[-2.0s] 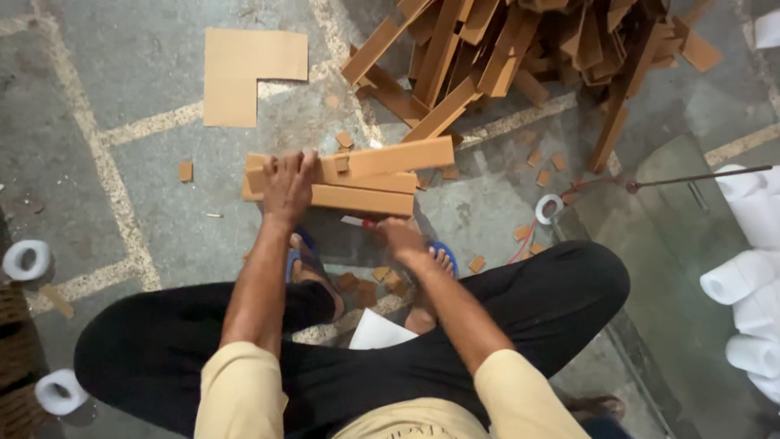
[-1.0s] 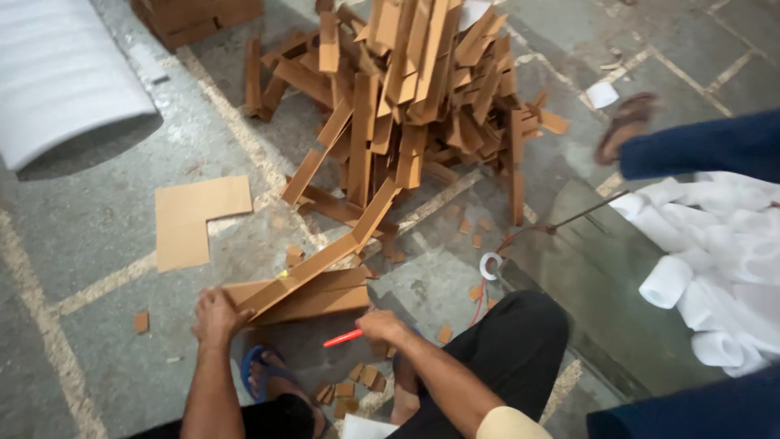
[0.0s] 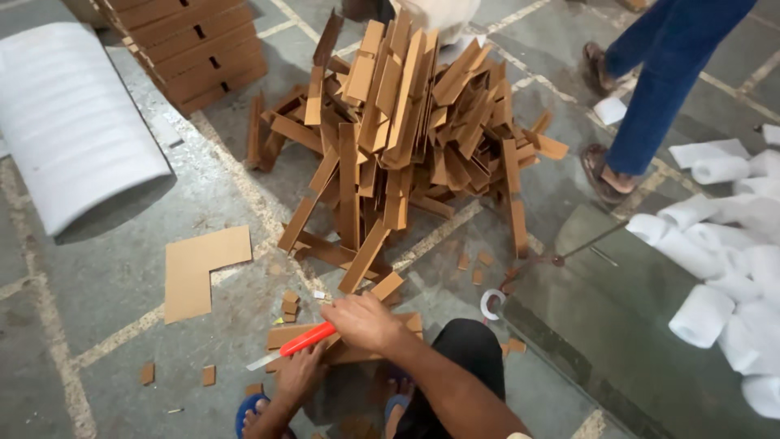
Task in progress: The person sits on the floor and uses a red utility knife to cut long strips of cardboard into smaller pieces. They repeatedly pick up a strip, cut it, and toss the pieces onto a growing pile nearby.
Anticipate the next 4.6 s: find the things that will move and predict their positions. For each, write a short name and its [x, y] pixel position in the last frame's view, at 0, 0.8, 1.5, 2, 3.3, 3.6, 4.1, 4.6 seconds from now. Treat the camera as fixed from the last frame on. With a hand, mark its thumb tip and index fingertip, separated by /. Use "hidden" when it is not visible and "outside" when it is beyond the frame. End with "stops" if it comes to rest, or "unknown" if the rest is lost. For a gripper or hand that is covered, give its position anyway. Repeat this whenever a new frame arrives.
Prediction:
red utility knife: [305, 340] [338, 304] [301, 309] [320, 311] [321, 259] [301, 284] hidden hidden
notched cardboard angle strip: [356, 307] [383, 315] [365, 331] [373, 301] hidden hidden hidden hidden
long cardboard angle strip: hidden hidden hidden outside outside [112, 400] [59, 349] [131, 320]
left hand: [329, 367]/[324, 336] [325, 362]/[320, 344] [311, 351]/[312, 339] [327, 328]/[323, 313] outside [144, 418]/[153, 408] [135, 352]/[144, 346] [160, 375]/[134, 381]
right hand: [341, 322]/[336, 317] [343, 304]/[338, 298] [328, 299]/[321, 296] [355, 288]/[339, 283] [353, 258]/[346, 251] [335, 275]/[334, 267] [227, 347]/[213, 311] [215, 320]/[203, 288]

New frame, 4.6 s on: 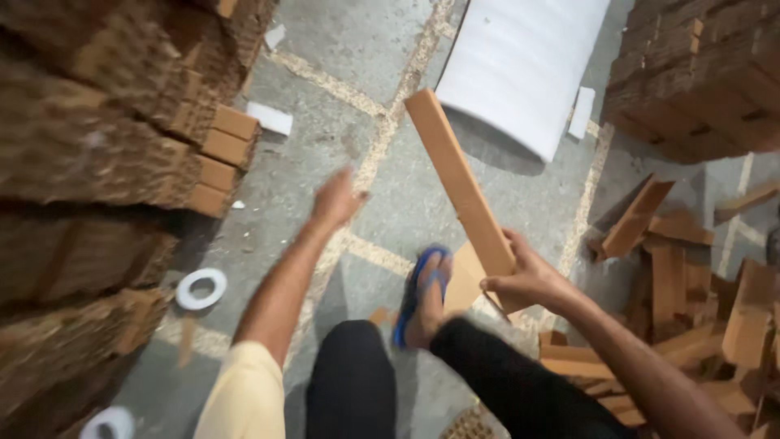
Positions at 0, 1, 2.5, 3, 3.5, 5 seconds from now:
long cardboard angle strip: [464, 198] [480, 113] outside outside [542, 368] outside
long cardboard angle strip: hidden [432, 72] [469, 231] hidden hidden outside
left hand: [368, 193]/[351, 163] [367, 286]/[345, 260] [430, 252]/[425, 211] unknown
right hand: [484, 281]/[497, 233] [515, 162]/[505, 138] outside outside outside outside

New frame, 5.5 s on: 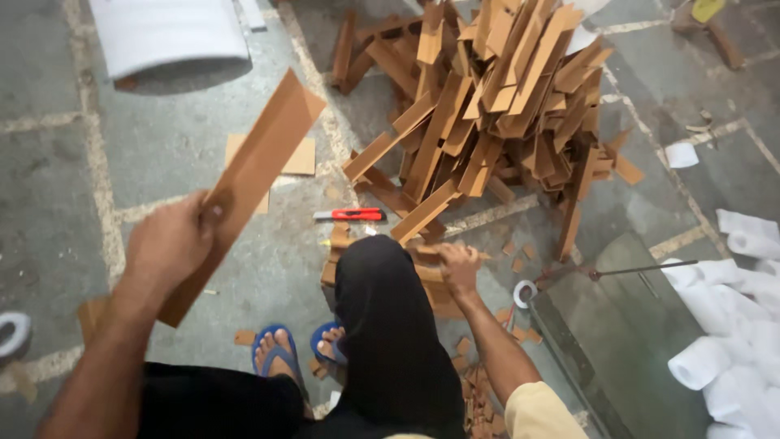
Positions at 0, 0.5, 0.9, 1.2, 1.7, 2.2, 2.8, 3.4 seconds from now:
notched cardboard angle strip: [429, 254] [489, 181] [626, 216] [498, 288] [410, 256] [408, 257] [405, 245] [404, 242]
long cardboard angle strip: [244, 195] [269, 180] [374, 193] [386, 233] [380, 251] [393, 256] [394, 247] [394, 247]
left hand: [215, 206]/[215, 199] [253, 209]/[251, 196] [355, 210]/[351, 194] [378, 228]/[379, 225] [383, 250]/[385, 247] [357, 249]/[356, 249] [351, 238]/[352, 236] [339, 237]/[330, 232]
right hand: [440, 259]/[436, 252] [466, 234]/[468, 227] [633, 283]/[629, 282] [582, 295]/[566, 271] [439, 265]/[431, 257] [434, 271]/[427, 263] [438, 261]/[435, 257] [449, 258]/[482, 250]

